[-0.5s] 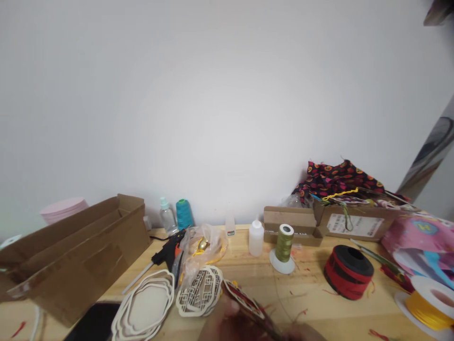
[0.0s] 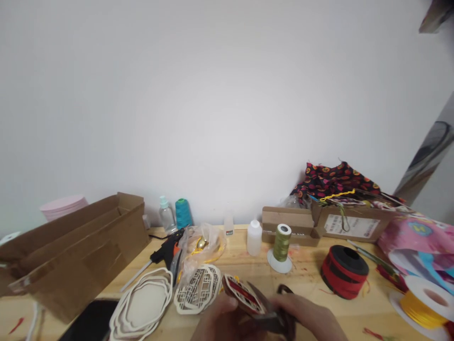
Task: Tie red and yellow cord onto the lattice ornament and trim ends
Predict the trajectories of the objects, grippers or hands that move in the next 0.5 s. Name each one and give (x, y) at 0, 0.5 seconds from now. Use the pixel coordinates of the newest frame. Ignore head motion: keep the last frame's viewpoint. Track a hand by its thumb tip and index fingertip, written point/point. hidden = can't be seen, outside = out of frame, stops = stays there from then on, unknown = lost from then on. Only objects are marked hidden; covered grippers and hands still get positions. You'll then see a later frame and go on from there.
left hand: (239, 302)/(256, 299) (246, 299)/(230, 262)

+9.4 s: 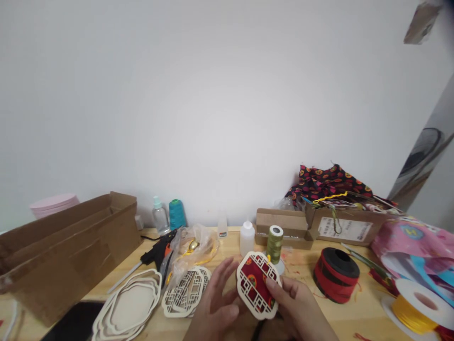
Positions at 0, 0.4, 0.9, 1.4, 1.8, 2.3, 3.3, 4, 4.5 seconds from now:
wooden lattice ornament with red fabric: (258, 285) (249, 288) (239, 303) (236, 302) (236, 302) (236, 302) (236, 312) (241, 305) (235, 306)
short piece of red cord: (270, 294) (271, 293) (272, 292) (260, 291) (250, 289) hidden hidden hidden hidden
left hand: (237, 305)/(235, 263) (247, 290)/(250, 286) (238, 284)/(242, 275) (263, 314)/(269, 295) (243, 291)/(243, 287) outside (230, 307)/(229, 314) (227, 312)/(227, 300) (237, 289)/(234, 273)
right hand: (265, 280)/(257, 287) (256, 293)/(270, 316) (274, 273)/(267, 290) (254, 294)/(249, 310) (261, 290)/(251, 290) (265, 289)/(258, 290) (252, 311)/(249, 324) (253, 289)/(252, 299) (258, 290)/(254, 294)

